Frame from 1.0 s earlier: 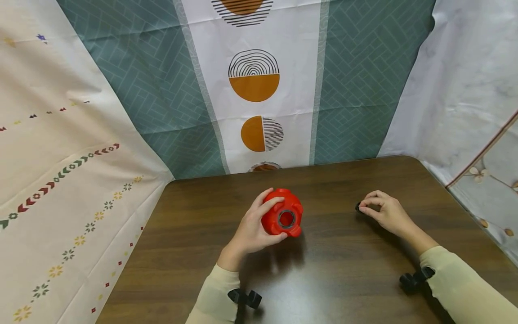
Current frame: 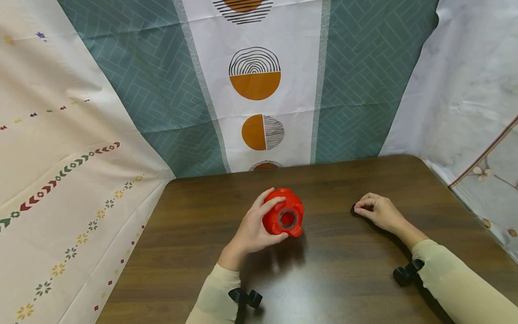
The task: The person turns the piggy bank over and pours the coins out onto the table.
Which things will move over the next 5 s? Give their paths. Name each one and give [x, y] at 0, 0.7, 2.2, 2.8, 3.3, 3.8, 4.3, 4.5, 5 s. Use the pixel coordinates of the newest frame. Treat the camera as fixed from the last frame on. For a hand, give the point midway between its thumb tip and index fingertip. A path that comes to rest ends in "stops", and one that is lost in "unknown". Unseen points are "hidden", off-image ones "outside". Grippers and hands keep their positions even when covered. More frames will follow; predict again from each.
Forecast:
left hand: [285, 216] [285, 216] [283, 214] [287, 215] [285, 214] [282, 207] stops
right hand: [353, 211] [351, 211] [294, 204] stops

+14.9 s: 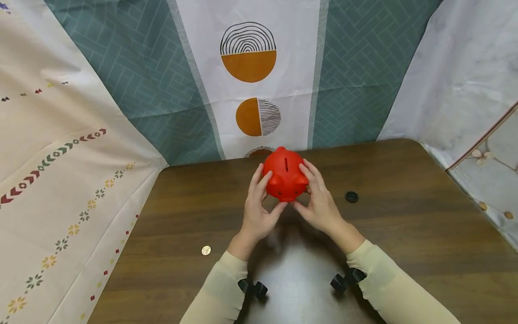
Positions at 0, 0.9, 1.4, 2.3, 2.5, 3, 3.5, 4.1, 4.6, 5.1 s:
red piggy bank: [286, 175] [288, 185] [288, 180] [286, 184] [286, 186] [286, 185] [285, 177] [285, 187] [286, 186] [287, 177]

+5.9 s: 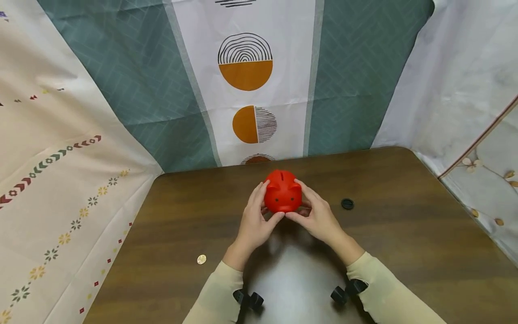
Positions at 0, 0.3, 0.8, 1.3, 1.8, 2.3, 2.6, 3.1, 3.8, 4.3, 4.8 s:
red piggy bank: [282, 191] [282, 191] [280, 189] [282, 183] [281, 191] [281, 188] [281, 189] [281, 190] [279, 187] [280, 179] [281, 191]

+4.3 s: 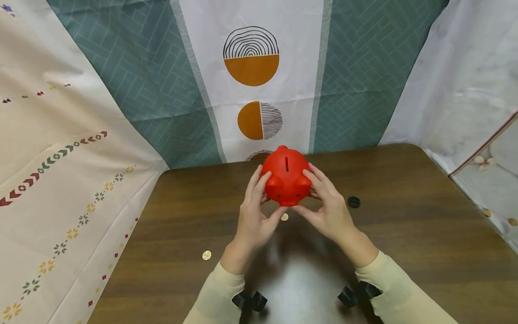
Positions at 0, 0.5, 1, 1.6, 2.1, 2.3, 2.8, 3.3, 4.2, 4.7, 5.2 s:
red piggy bank: [287, 176] [287, 189] [287, 191] [287, 177] [286, 190] [286, 178] [285, 186] [284, 189] [285, 191] [285, 184] [286, 179]

